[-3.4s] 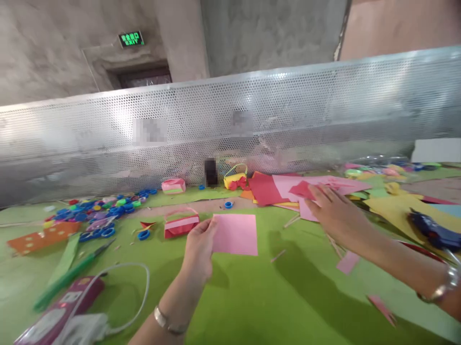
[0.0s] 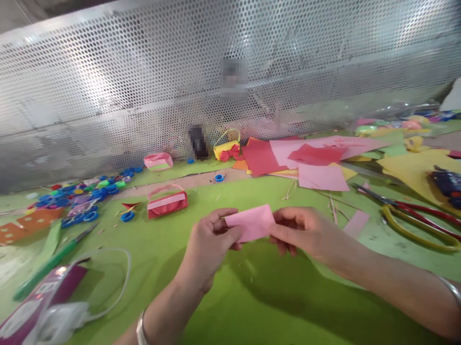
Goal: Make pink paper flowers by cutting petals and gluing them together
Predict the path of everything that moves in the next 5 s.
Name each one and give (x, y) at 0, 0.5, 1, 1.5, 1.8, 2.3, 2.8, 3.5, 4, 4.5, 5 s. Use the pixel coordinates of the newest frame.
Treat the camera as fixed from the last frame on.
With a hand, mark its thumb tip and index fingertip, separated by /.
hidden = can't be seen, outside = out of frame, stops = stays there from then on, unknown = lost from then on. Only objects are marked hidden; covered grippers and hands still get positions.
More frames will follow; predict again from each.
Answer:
pink paper square: (250, 223) (264, 237) (258, 257) (274, 267) (296, 192) (282, 234) (266, 224) (255, 231) (256, 230) (253, 233) (268, 246)
left hand: (246, 230)/(240, 214) (276, 253)/(270, 229) (266, 245)/(271, 246) (269, 253)/(273, 259) (244, 229)/(248, 239) (268, 247)/(269, 230) (247, 221)/(254, 223) (249, 224)/(248, 215) (251, 234)/(251, 215) (243, 232)/(243, 216) (255, 279)/(265, 291)
right hand: (266, 224)/(267, 233) (275, 238)/(275, 255) (271, 245)/(281, 268) (273, 234)/(274, 254) (295, 184)/(305, 201) (274, 210)/(286, 224) (276, 214)/(264, 210) (268, 229)/(269, 232) (268, 220)/(277, 227) (282, 238)/(266, 248) (287, 251)/(290, 268)

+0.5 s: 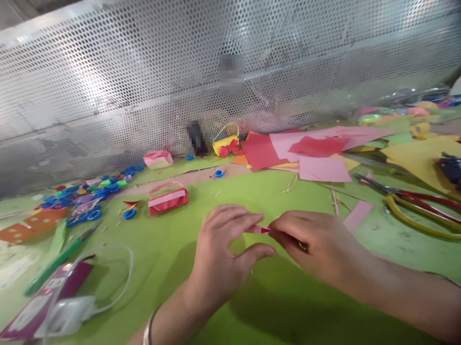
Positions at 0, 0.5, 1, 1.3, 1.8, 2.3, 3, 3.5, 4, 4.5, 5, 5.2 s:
pink paper square: (262, 230) (257, 249) (272, 259) (294, 184) (281, 226) (265, 217) (253, 225) (255, 223) (252, 226) (268, 239) stops
left hand: (274, 245)/(268, 222) (264, 237)/(270, 238) (268, 245)/(272, 251) (243, 223)/(247, 232) (266, 240)/(268, 222) (245, 215)/(253, 216) (247, 217)/(246, 209) (249, 228)/(249, 209) (242, 226)/(242, 210) (255, 271)/(266, 283) (244, 263)/(253, 270) (242, 265)/(252, 269)
right hand: (274, 230)/(275, 247) (269, 238)/(280, 260) (272, 227)/(273, 246) (293, 175)/(304, 192) (272, 203)/(285, 216) (274, 206)/(262, 203) (267, 222)/(267, 225) (267, 213)/(276, 220) (281, 230)/(265, 241) (287, 243)/(290, 260) (279, 240)/(285, 250) (276, 233)/(286, 246)

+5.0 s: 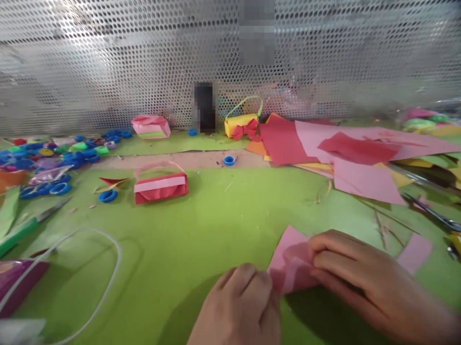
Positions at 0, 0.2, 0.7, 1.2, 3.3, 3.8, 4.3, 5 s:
pink paper square: (294, 263) (294, 263) (294, 260) (294, 260) (299, 259) (305, 259) (306, 260) (299, 250)
left hand: (259, 291)/(270, 301) (256, 294)/(268, 300) (270, 283)/(282, 292) (262, 287)/(272, 288) unknown
right hand: (312, 271)/(316, 282) (308, 260)/(316, 276) (305, 259)/(314, 274) (305, 258)/(313, 275) (354, 291)/(347, 299) unknown

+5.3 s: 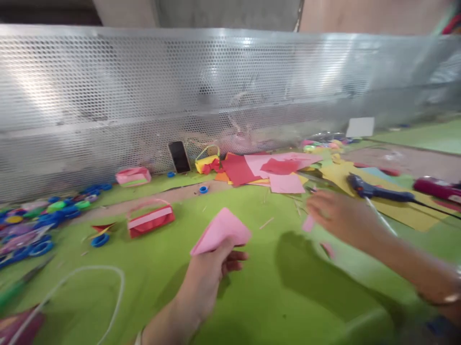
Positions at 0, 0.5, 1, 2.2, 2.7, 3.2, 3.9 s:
pink paper square: (223, 232) (213, 228) (193, 217) (204, 226) stops
scissors with yellow and red handles: (326, 211) (299, 219) (265, 231) (263, 257) (266, 256) (268, 256) (272, 258)
left hand: (233, 239)/(237, 237) (227, 237)/(228, 233) (211, 222)/(208, 220) (225, 230)/(222, 229) (227, 232)/(224, 228) stops

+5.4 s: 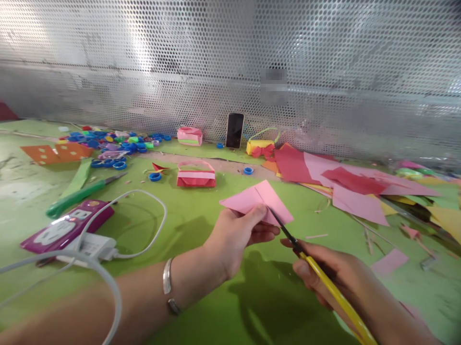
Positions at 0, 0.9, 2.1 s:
pink paper square: (254, 201) (259, 204) (265, 210)
left hand: (264, 206)/(274, 215) (270, 209)/(281, 221) (278, 216)/(288, 234)
right hand: (283, 266)/(291, 275) (286, 264)/(294, 275) (287, 261)/(284, 264)

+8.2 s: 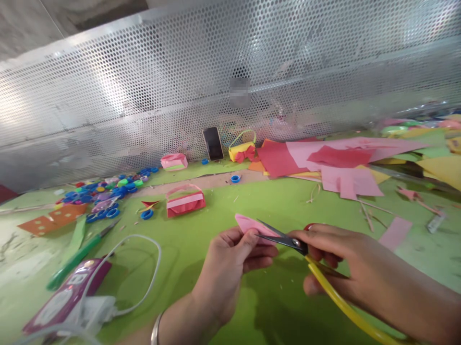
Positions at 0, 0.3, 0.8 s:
right hand: (296, 281)/(283, 251) (297, 281)/(285, 252) (299, 271)/(304, 271)

